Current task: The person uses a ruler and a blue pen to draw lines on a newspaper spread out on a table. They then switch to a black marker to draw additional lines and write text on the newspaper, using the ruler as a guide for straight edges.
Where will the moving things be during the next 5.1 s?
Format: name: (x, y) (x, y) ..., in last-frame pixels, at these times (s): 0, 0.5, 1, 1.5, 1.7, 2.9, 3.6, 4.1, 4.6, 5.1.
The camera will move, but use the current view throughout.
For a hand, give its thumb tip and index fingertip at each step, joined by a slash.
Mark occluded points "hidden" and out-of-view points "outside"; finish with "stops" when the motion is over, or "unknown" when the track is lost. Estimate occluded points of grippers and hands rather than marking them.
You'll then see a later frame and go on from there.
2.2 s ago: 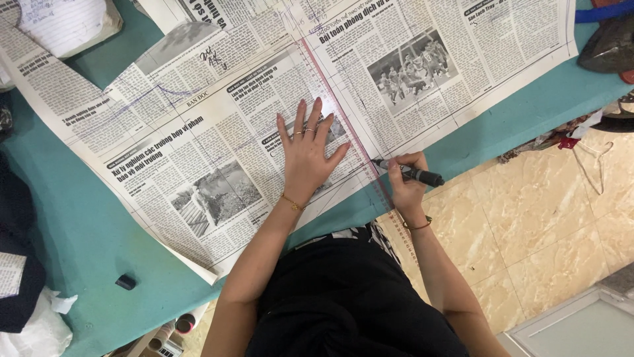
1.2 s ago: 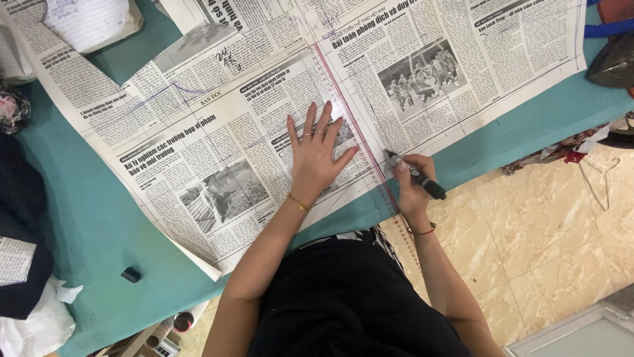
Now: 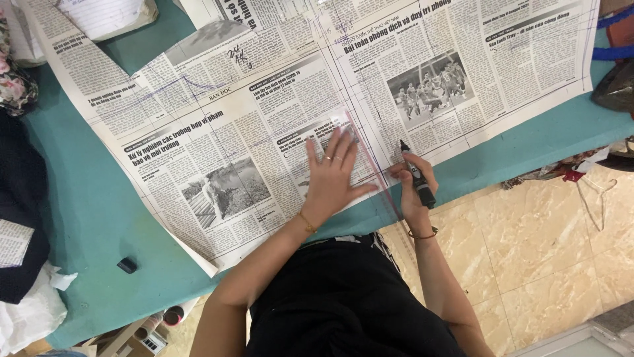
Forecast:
clear ruler with red edge: (393, 233) (401, 252) stops
left hand: (377, 189)/(352, 143) (380, 206)/(363, 162) (380, 195)/(363, 156) (380, 195)/(364, 156) (381, 194)/(364, 156) (378, 193)/(364, 155) (379, 194)/(365, 156) (381, 196)/(365, 155) stops

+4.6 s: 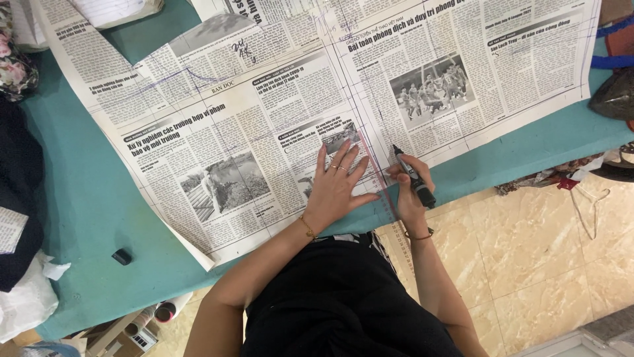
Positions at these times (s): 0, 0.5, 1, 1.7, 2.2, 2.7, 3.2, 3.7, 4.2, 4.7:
black marker: (413, 177) (414, 175) (398, 138) (395, 139) (404, 151) (404, 154) (403, 154) (402, 154) (422, 151) (437, 168)
right hand: (402, 172)/(403, 156) (404, 170)/(404, 156) (379, 129)/(386, 130) (376, 131)/(384, 132) (385, 142)/(393, 143) (386, 145)/(393, 148) (385, 145)/(393, 147) (383, 146)/(391, 147) (407, 140)/(412, 143) (425, 155)/(426, 151)

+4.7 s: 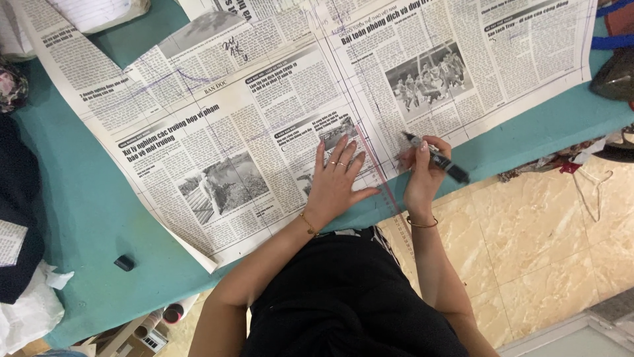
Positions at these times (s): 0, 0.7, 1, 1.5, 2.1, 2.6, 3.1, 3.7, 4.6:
clear ruler with red edge: (401, 246) (392, 250) (346, 223) (194, 189) (258, 209) (268, 234) (258, 240) (251, 243) (242, 252)
black marker: (436, 158) (420, 284) (379, 286) (345, 313) (362, 312) (363, 296) (361, 289) (360, 286) (363, 279)
left hand: (379, 194)/(361, 155) (369, 201)/(354, 163) (336, 218)/(324, 193) (196, 189)/(222, 192) (269, 199)/(272, 172) (279, 223)/(288, 195) (280, 236)/(289, 210) (272, 239)/(281, 217) (269, 241)/(279, 217)
right hand: (423, 145)/(424, 141) (410, 271)/(415, 272) (367, 273)/(372, 271) (329, 296)/(332, 289) (346, 294)/(348, 282) (348, 281)/(358, 275) (349, 282)/(357, 271) (348, 279)/(360, 272) (352, 277)/(361, 267)

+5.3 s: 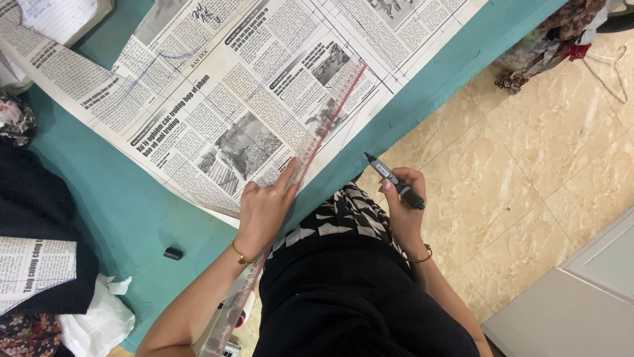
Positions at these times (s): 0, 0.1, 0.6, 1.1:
black marker: (395, 181) (396, 180) (404, 152) (410, 107)
right hand: (385, 183)/(395, 172) (386, 181)/(395, 171) (394, 156)/(401, 144) (414, 109)/(414, 99)

